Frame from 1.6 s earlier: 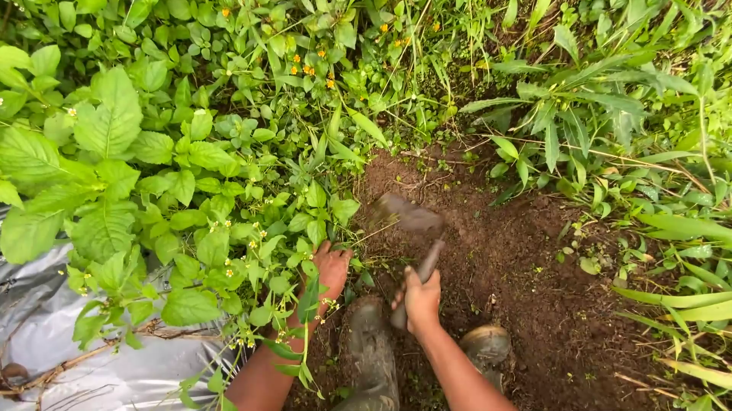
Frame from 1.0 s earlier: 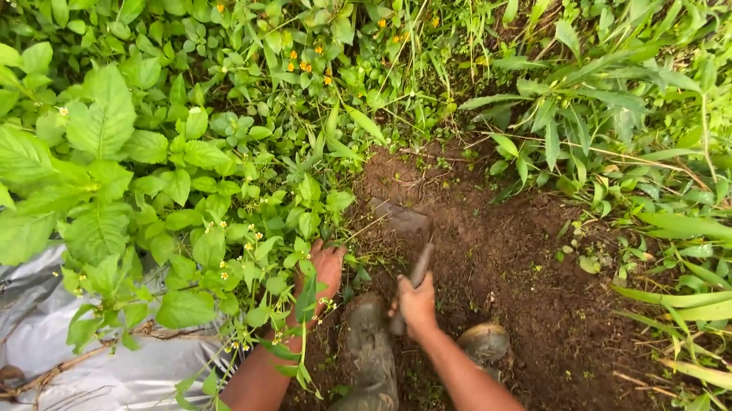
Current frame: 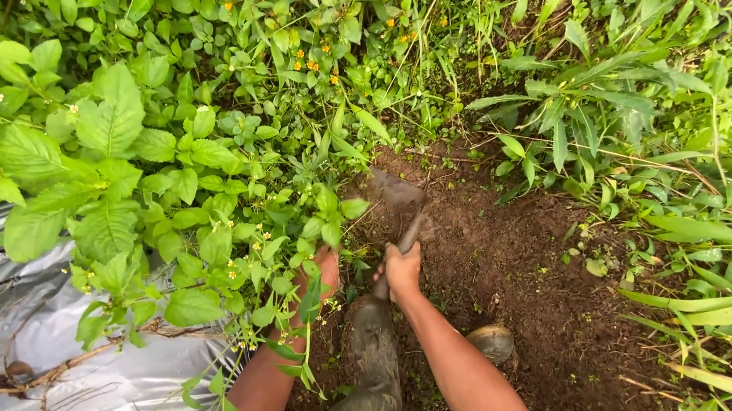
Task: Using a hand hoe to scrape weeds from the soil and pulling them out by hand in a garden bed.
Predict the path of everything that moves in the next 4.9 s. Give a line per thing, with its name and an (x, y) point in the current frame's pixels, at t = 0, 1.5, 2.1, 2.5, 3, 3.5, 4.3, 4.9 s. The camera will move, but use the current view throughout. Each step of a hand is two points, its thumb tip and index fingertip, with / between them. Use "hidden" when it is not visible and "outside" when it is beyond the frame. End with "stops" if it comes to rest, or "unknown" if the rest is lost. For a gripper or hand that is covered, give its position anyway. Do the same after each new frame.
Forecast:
hand hoe with wooden handle: (412, 219) (473, 173) (442, 165) (432, 162) (406, 209) (437, 194) (434, 189) (413, 185)
left hand: (312, 249)/(322, 234) (339, 263)/(342, 227) (338, 256)/(345, 223) (339, 257)/(346, 224) (339, 251)/(344, 229) (349, 253)/(347, 240) (336, 245)/(329, 234) (331, 257)/(331, 232)
right hand: (389, 245)/(394, 246) (444, 188)/(451, 188) (412, 188)/(422, 185) (404, 187)/(413, 183) (392, 248)/(399, 241) (413, 218)/(419, 218) (404, 205)/(411, 204) (394, 212)/(401, 211)

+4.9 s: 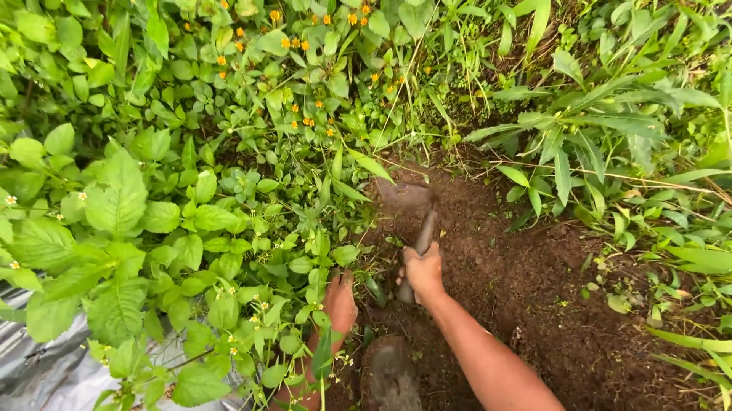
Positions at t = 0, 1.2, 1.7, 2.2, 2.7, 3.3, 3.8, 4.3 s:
hand hoe with wooden handle: (424, 220) (424, 294) (443, 281) (428, 291) (433, 253) (404, 282) (411, 284) (414, 252)
bunch of leafy green weeds: (311, 314) (311, 314) (311, 314) (308, 333) (317, 320) stops
left hand: (349, 293)/(347, 268) (352, 278)/(358, 274) (375, 321)/(376, 304) (349, 359)/(353, 342) (356, 341)/(356, 330) (351, 331)/(347, 325) (348, 332)/(343, 331) (346, 325)/(342, 330)
right hand: (408, 250)/(415, 247) (413, 334)/(422, 328) (432, 320)/(441, 311) (419, 331)/(427, 322) (410, 283)/(420, 277) (399, 322)/(406, 315) (413, 323)/(417, 314) (397, 286)/(403, 280)

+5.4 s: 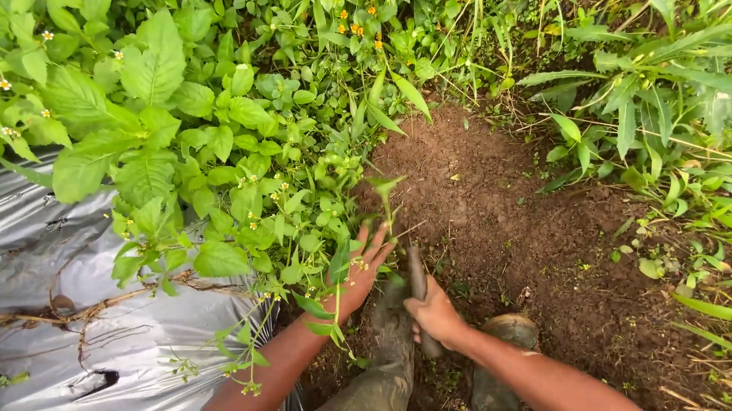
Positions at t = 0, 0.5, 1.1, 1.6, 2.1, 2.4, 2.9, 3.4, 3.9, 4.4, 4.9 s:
hand hoe with wooden handle: (417, 274) (486, 208) (514, 192) (472, 186) (372, 263) (397, 226) (379, 236) (390, 229) (380, 216) (339, 234) (352, 241)
bunch of leafy green weeds: (329, 245) (323, 264) (377, 234) (278, 262) (278, 232) (288, 217) (184, 259) (187, 266) (180, 265) (183, 270) (187, 258)
left hand: (365, 257)/(397, 240) (360, 280)/(363, 269) (415, 273)/(436, 259) (316, 303)/(318, 300) (289, 275)/(294, 264) (308, 235)/(313, 219) (236, 284)/(234, 242) (253, 298)/(248, 252) (251, 302)/(249, 244) (247, 302)/(249, 244) (243, 296)/(253, 252)
right hand: (406, 303)/(412, 285) (464, 244)/(470, 237) (511, 237)/(515, 224) (459, 221)/(464, 216) (346, 290)/(355, 288) (370, 259)/(378, 253) (356, 273)/(365, 265) (367, 262)/(375, 256) (347, 243)/(361, 235) (312, 267)/(317, 258) (331, 283)/(339, 272)

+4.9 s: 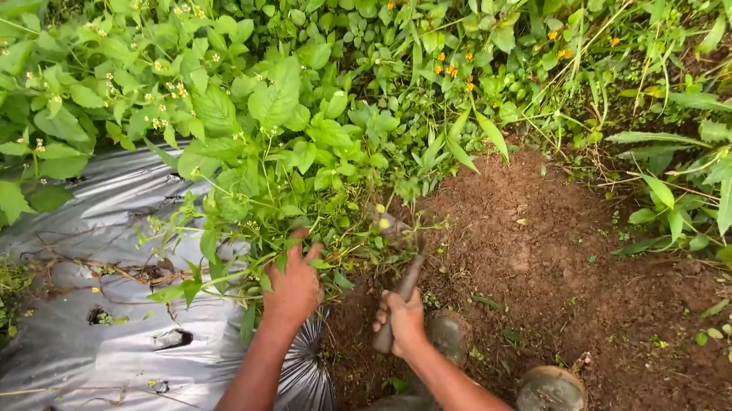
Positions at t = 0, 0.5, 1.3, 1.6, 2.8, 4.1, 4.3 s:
hand hoe with wooden handle: (411, 260) (438, 237) (407, 224) (419, 210) (399, 254) (409, 219) (433, 216)
bunch of leafy green weeds: (265, 245) (269, 251) (275, 240) (274, 238) (302, 229) (293, 250) (297, 252)
left hand: (306, 290)/(321, 251) (314, 283)/(314, 261) (314, 289)/(320, 241) (310, 287)/(324, 249) (347, 254)/(350, 231) (346, 270)/(348, 264) (348, 274)/(350, 267)
right hand: (385, 295)/(394, 287) (407, 252)/(416, 253) (394, 266)/(404, 250) (391, 250)/(401, 234) (372, 293)/(383, 287) (395, 254)/(407, 243) (410, 249)/(421, 241)

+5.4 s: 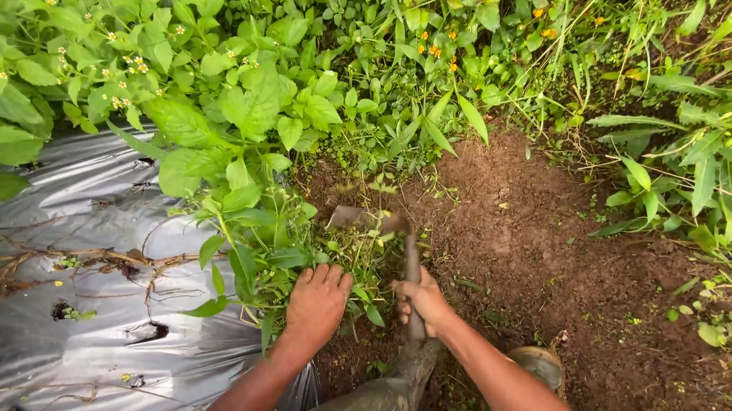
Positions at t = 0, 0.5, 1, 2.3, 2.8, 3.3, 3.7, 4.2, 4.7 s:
hand hoe with wooden handle: (407, 243) (427, 243) (437, 225) (395, 257) (410, 289) (454, 249) (439, 239) (450, 245) (450, 259)
bunch of leafy green weeds: (286, 263) (293, 289) (287, 297) (280, 304) (293, 308) (296, 304) (296, 307) (294, 310) (319, 297)
left hand: (328, 302)/(340, 278) (334, 330)/(345, 312) (329, 332)/(338, 311) (328, 324)/(339, 310) (338, 340)/(349, 323) (355, 344)/(367, 289) (343, 343)/(357, 307) (344, 340)/(361, 311) (366, 329)/(383, 302)
right hand: (394, 284)/(398, 268) (404, 288)/(412, 279) (404, 258)/(420, 256) (386, 307)/(392, 289) (413, 337)/(416, 320) (438, 290)/(445, 279) (413, 285)/(420, 269) (425, 283)/(438, 274) (437, 300)/(445, 287)

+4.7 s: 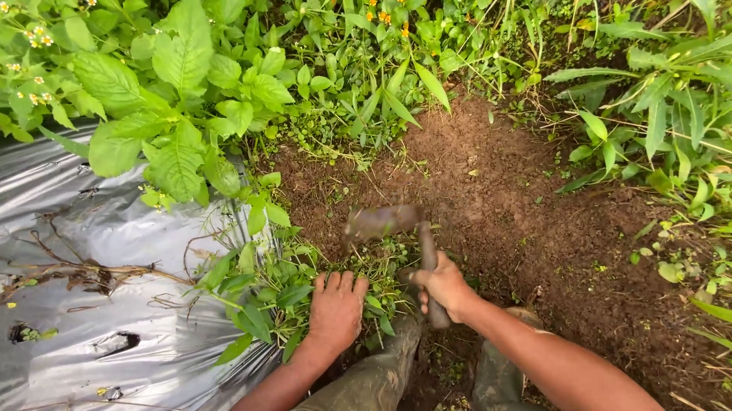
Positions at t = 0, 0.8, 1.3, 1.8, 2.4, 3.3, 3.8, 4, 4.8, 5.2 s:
hand hoe with wooden handle: (421, 234) (411, 267) (395, 182) (358, 163) (364, 186) (475, 203) (484, 232) (484, 230) (508, 219) (507, 218)
bunch of leafy green weeds: (295, 288) (270, 292) (218, 263) (213, 258) (217, 260) (233, 236) (292, 312) (296, 280) (305, 280) (321, 252)
left hand: (347, 313)/(360, 284) (331, 306)/(349, 274) (282, 259)/(293, 238) (295, 268)/(291, 237) (293, 268)/(290, 237) (306, 224)/(304, 208) (339, 344)/(362, 310) (347, 292)/(360, 272) (353, 301)/(373, 268) (379, 266)/(396, 239)
right hand: (412, 276)/(419, 263) (394, 324)/(403, 308) (362, 220)/(375, 210) (341, 206)/(353, 196) (360, 233)/(364, 220) (486, 263)/(492, 249) (469, 287)/(482, 274) (467, 282)/(477, 270) (483, 267)/(494, 254) (484, 269)/(495, 253)

